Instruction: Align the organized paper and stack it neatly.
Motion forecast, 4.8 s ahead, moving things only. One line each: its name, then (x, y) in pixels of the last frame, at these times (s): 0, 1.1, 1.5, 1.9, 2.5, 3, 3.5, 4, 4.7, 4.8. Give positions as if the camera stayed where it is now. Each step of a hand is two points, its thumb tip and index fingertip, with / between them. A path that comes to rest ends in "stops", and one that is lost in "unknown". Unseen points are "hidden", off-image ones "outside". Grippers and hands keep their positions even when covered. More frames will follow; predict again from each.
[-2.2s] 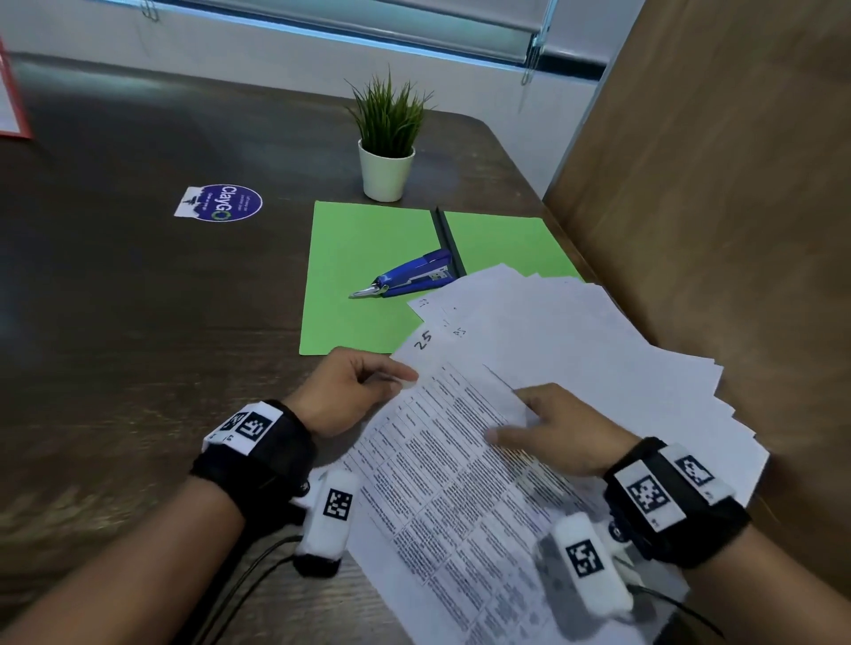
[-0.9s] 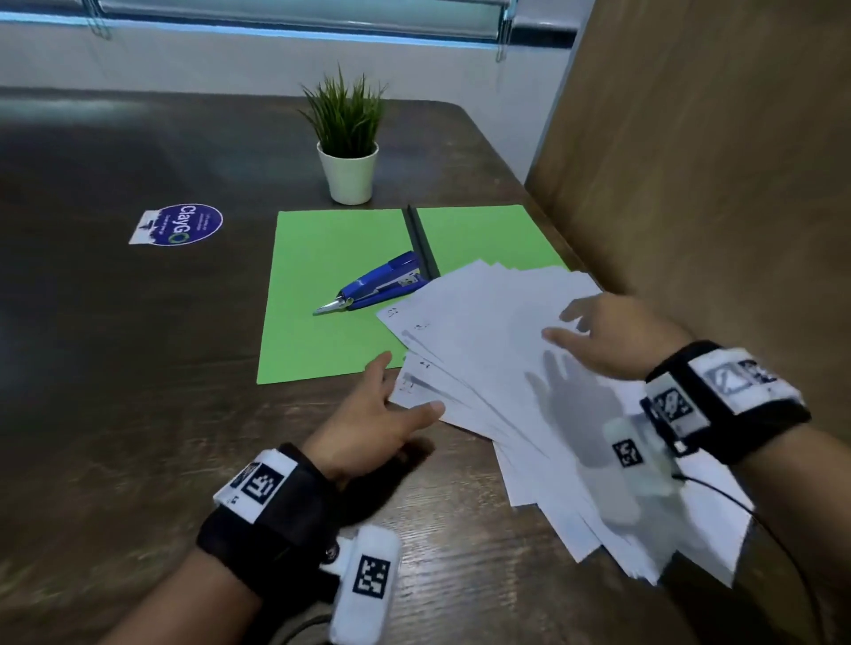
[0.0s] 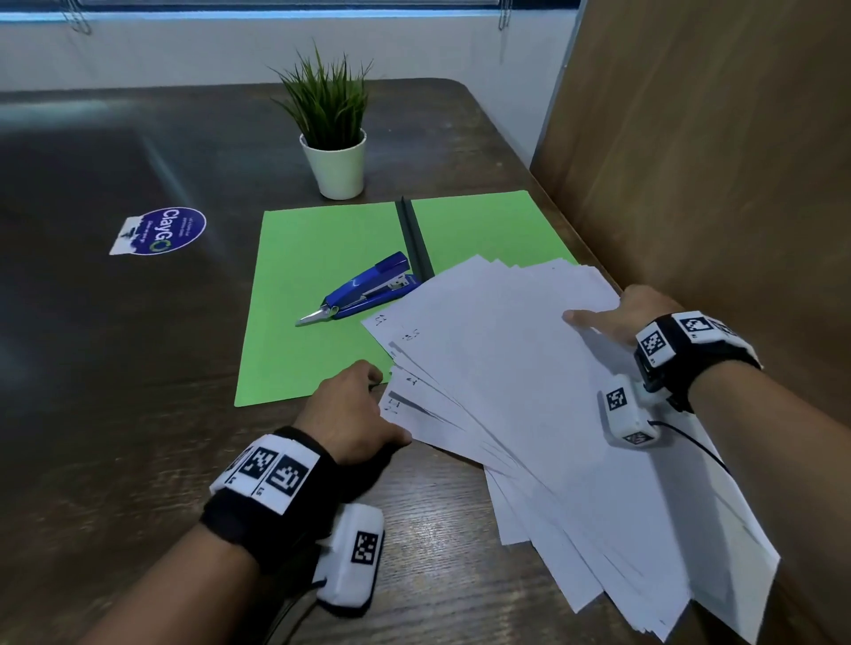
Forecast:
stack of white printed papers: (545, 419) (563, 448) (564, 462) (567, 469) (546, 442) (525, 392) (544, 343) (521, 366) (459, 405) (439, 436)
left hand: (411, 433)/(377, 378) (407, 419)/(397, 372) (393, 413)/(391, 419) (382, 376)/(375, 385) (417, 376)/(427, 373) (441, 290)/(431, 267) (447, 381)/(444, 368) (426, 384)/(424, 367) (196, 320)/(341, 343) (244, 369)/(340, 389)
right hand: (565, 313)/(621, 318) (581, 336)/(616, 344) (602, 392)/(605, 386) (646, 412)/(632, 404) (635, 396)/(613, 363) (589, 343)/(578, 296) (620, 312)/(603, 297) (602, 316)/(593, 295) (494, 462)/(450, 398) (451, 565)/(442, 455)

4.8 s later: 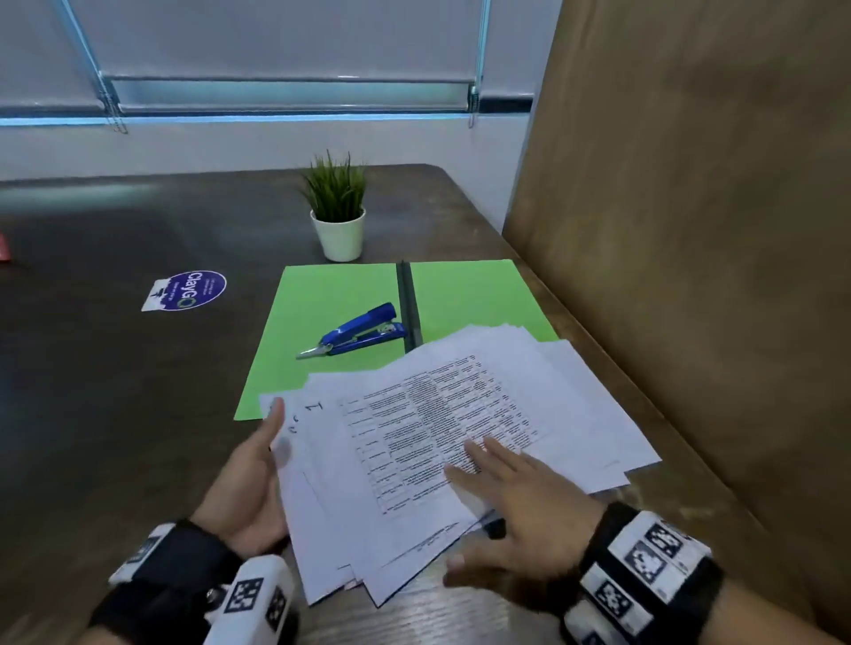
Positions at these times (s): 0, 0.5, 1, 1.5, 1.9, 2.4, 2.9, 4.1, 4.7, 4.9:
stack of white printed papers: (439, 439) (434, 439) (427, 437) (436, 367) (436, 376) (441, 347) (445, 386) (513, 318) (568, 323) (531, 311)
left hand: (282, 387)/(355, 408) (349, 434)/(352, 426) (345, 432)/(351, 435) (355, 394)/(341, 373) (318, 399)/(312, 353) (298, 352)/(302, 338) (343, 409)/(321, 381) (402, 392)/(395, 380) (441, 354)/(426, 357) (378, 319)/(383, 310)
right hand: (454, 545)/(441, 462) (558, 376)/(582, 393) (542, 366)/(562, 387) (561, 368)/(557, 341) (581, 387)/(561, 342) (582, 346)/(578, 312) (556, 411)/(560, 382) (607, 348)/(607, 312) (676, 350)/(670, 307) (653, 355)/(641, 301)

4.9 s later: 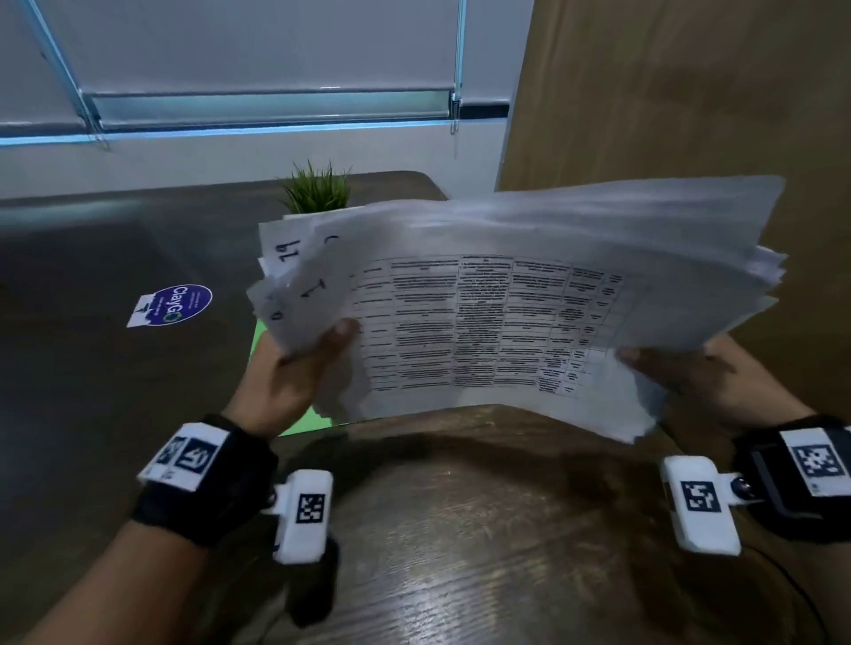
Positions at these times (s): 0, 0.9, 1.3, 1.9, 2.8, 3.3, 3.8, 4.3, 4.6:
stack of white printed papers: (505, 313) (454, 376) (459, 379) (457, 379) (458, 378) (468, 368) (484, 391) (458, 402) (461, 439)
left hand: (356, 327)/(361, 318) (305, 296)/(313, 319) (279, 265)/(297, 325) (307, 287)/(292, 302) (324, 285)/(306, 334) (297, 259)/(286, 307) (358, 346)/(341, 326) (357, 403)/(343, 362) (357, 406)/(351, 374)
right hand: (624, 351)/(611, 299) (564, 376)/(558, 342) (571, 384)/(560, 347) (567, 387)/(557, 348) (563, 380)/(563, 355) (577, 370)/(572, 333) (591, 377)/(585, 343) (563, 409)/(556, 363) (574, 394)/(557, 348)

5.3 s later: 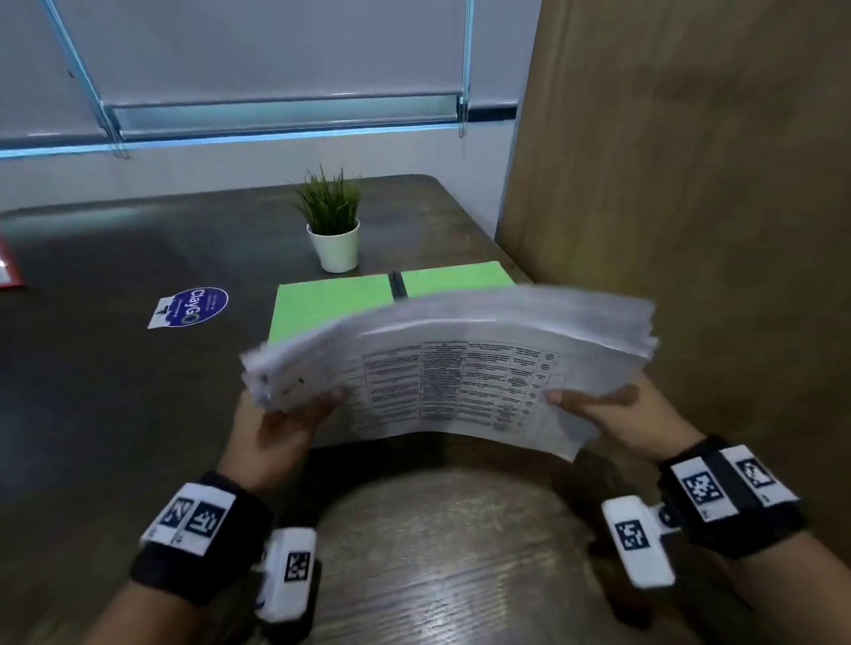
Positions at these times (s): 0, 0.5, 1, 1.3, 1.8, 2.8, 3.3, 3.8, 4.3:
stack of white printed papers: (452, 370) (454, 394) (453, 375) (451, 369) (445, 374) (459, 348) (462, 349) (458, 348) (456, 300)
left hand: (340, 391)/(331, 358) (346, 400)/(340, 361) (351, 389)/(342, 355) (350, 364)/(334, 337) (274, 276)/(295, 302) (403, 344)/(396, 345) (349, 289)/(349, 267) (375, 231)/(363, 202) (374, 312)/(379, 310)
right hand: (552, 390)/(546, 353) (554, 414)/(544, 373) (546, 403)/(537, 359) (542, 401)/(538, 362) (536, 398)/(530, 362) (521, 321)/(507, 301) (534, 287)/(526, 288) (530, 293)/(526, 247) (505, 307)/(500, 297)

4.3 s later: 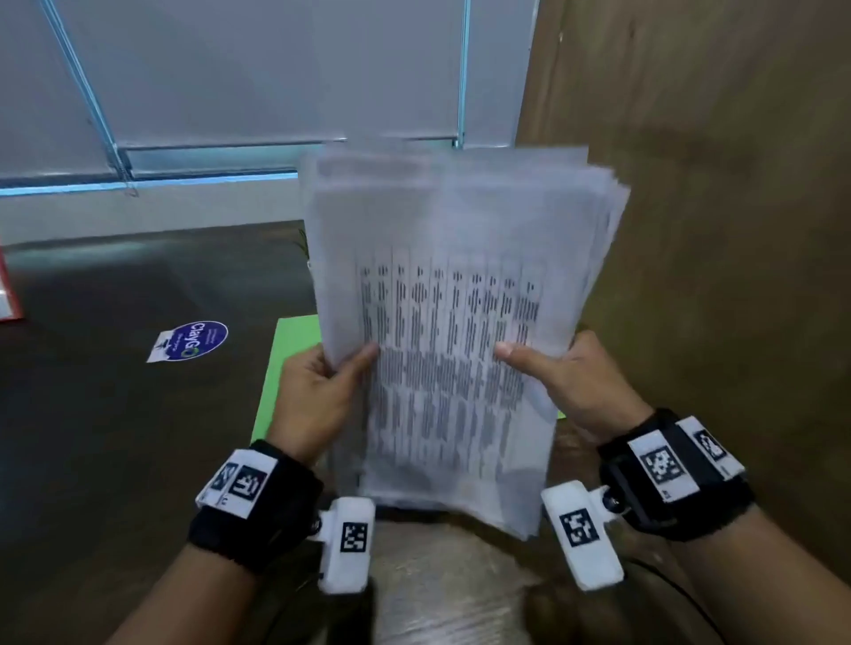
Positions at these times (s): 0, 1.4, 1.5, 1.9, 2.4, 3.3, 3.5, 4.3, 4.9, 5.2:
stack of white printed papers: (449, 339) (424, 363) (424, 371) (490, 359) (462, 388) (449, 374) (447, 420) (442, 418) (448, 440) (445, 389)
left hand: (371, 350)/(376, 348) (378, 365)/(369, 334) (382, 399)/(378, 376) (414, 352)/(399, 369) (336, 363)/(340, 350) (343, 393)/(339, 381) (338, 416)/(337, 409) (294, 329)/(299, 355) (353, 424)/(337, 398) (348, 397)/(340, 385)
right hand: (497, 346)/(492, 338) (476, 357)/(475, 344) (476, 387)/(474, 373) (520, 310)/(517, 286) (582, 366)/(562, 339) (534, 416)/(527, 379) (536, 438)/(528, 403) (536, 430)/(529, 395) (538, 438)/(528, 407) (558, 349)/(552, 348)

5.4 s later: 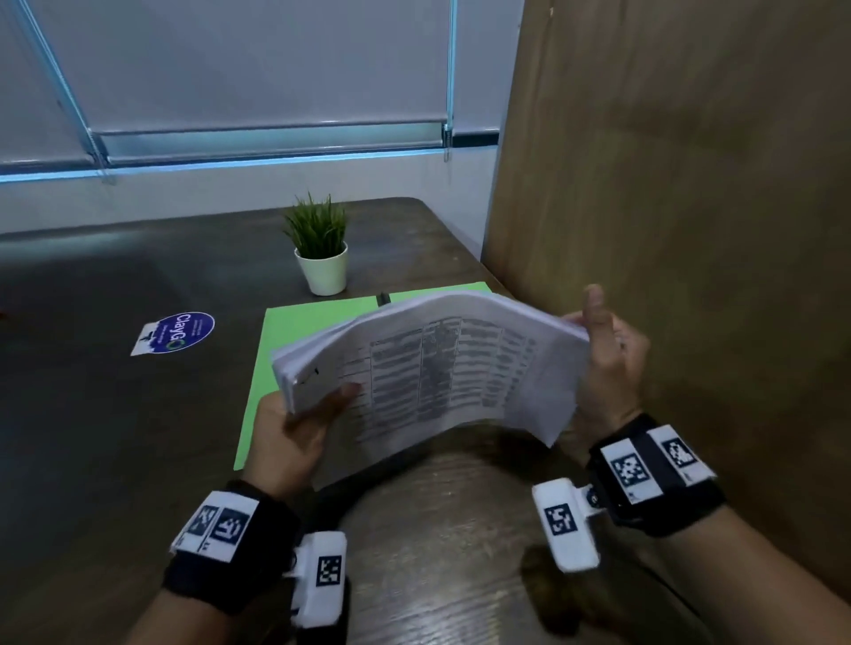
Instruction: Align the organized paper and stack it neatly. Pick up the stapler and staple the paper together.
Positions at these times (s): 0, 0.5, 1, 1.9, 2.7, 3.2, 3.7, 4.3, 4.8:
stack of white printed papers: (436, 372) (434, 393) (410, 373) (409, 348) (412, 340) (388, 335) (385, 277) (205, 270) (177, 282)
blue stapler: hidden hidden hidden hidden (300, 390) hidden hidden (353, 355) (338, 367)
left hand: (351, 390)/(345, 378) (348, 409)/(344, 397) (316, 391)/(315, 382) (353, 326)/(353, 300) (381, 407)/(376, 401) (349, 396)/(352, 391) (334, 390)/(340, 371) (294, 375)/(298, 431) (269, 363)/(276, 421)
right hand: (590, 285)/(559, 336) (565, 307)/(557, 342) (530, 399)/(517, 385) (466, 341)/(454, 321) (447, 413)/(443, 412) (444, 400)/(439, 403) (419, 349)/(411, 332) (366, 321)/(363, 347) (323, 343)/(353, 350)

